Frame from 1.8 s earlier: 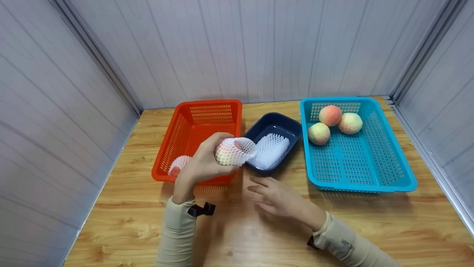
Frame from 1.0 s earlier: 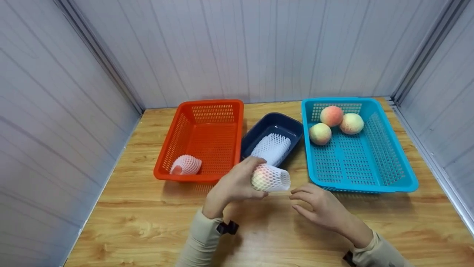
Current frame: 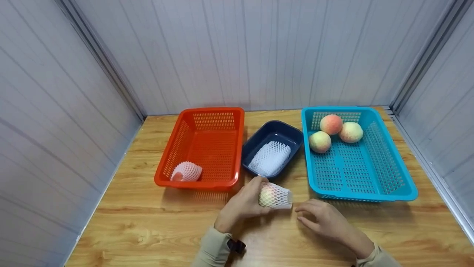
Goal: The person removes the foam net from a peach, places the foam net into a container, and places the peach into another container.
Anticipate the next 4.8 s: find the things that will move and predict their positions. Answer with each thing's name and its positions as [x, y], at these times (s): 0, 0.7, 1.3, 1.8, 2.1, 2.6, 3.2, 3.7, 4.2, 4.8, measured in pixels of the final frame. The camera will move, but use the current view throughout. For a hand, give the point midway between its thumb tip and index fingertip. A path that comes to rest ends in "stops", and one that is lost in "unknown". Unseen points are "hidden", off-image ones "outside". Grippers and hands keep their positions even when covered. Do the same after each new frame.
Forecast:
pale yellow peach: [270, 196] [264, 195] [265, 194] [265, 194] [265, 194] [266, 194] [267, 198] [273, 202] [276, 204] [279, 207]
white foam net: [275, 197] [271, 195] [271, 195] [271, 195] [270, 195] [272, 195] [273, 198] [278, 203] [281, 205] [283, 208]
left hand: [267, 195] [264, 193] [252, 198] [248, 197] [254, 193] [265, 194] [265, 197] [271, 201] [274, 203] [265, 193]
right hand: [295, 213] [295, 214] [295, 214] [289, 202] [288, 201] [288, 202] [288, 202] [287, 204] [283, 207] [286, 211]

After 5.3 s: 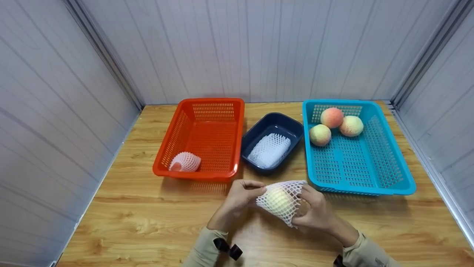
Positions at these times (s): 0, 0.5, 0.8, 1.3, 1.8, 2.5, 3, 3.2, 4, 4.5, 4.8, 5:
pale yellow peach: [280, 200] [289, 203] [297, 204] [309, 203] [314, 199] stops
white foam net: [282, 200] [281, 202] [280, 201] [276, 198] [275, 191] [275, 167] [271, 141] [273, 134] [266, 139] stops
left hand: [264, 187] [261, 189] [260, 189] [257, 188] [255, 187] [256, 175] [255, 155] [257, 147] [256, 146] [267, 147] stops
right hand: [287, 204] [295, 207] [299, 207] [309, 206] [316, 203] stops

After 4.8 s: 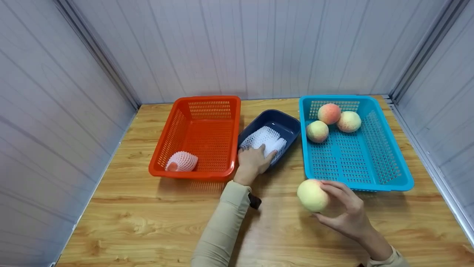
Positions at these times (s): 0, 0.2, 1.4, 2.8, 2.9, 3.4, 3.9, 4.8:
pale yellow peach: [313, 195] [312, 194] [316, 191] [343, 151] [345, 148] [347, 123] [340, 120] [342, 131]
left hand: [268, 147] [267, 147] [264, 152] [311, 181] [311, 181] [309, 178] [309, 175] [309, 175]
right hand: [315, 199] [314, 198] [317, 196] [344, 154] [347, 151] [348, 125] [337, 117] [337, 127]

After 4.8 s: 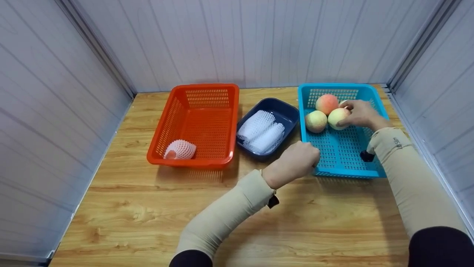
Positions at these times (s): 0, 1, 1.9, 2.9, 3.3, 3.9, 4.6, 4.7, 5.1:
left hand: [308, 161] [308, 162] [309, 165] [308, 169] [297, 164] [268, 158] [208, 134] [203, 134] [192, 135]
right hand: [336, 115] [336, 117] [325, 124] [321, 166] [313, 169] [291, 175] [230, 170] [226, 171] [221, 162]

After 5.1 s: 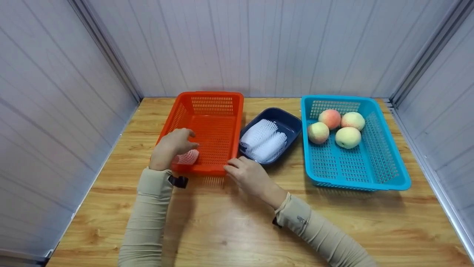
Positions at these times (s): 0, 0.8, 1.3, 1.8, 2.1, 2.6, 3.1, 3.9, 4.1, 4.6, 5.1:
pink-red peach: [184, 156] [184, 154] [186, 154] [186, 154] [188, 152] [192, 150] [201, 152] [253, 173] [261, 175] [270, 183] [270, 184]
white foam net: [187, 156] [187, 155] [194, 154] [193, 154] [192, 152] [197, 148] [207, 149] [258, 172] [265, 174] [275, 182] [275, 184]
left hand: [195, 140] [183, 145] [186, 155] [185, 153] [190, 151] [197, 143] [209, 145] [254, 174] [261, 177] [270, 185] [270, 187]
right hand: [222, 168] [221, 167] [221, 167] [222, 168] [221, 168] [225, 177] [238, 190] [271, 194] [277, 196] [285, 197] [289, 198]

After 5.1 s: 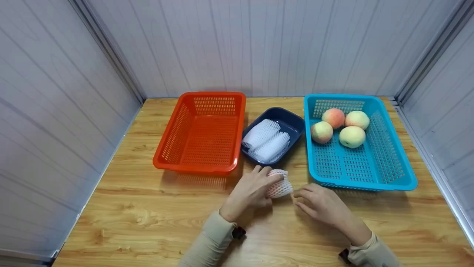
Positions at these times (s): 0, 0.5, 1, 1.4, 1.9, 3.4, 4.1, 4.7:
left hand: [273, 187] [273, 186] [273, 184] [268, 182] [246, 188] [268, 178] [266, 183] [266, 186]

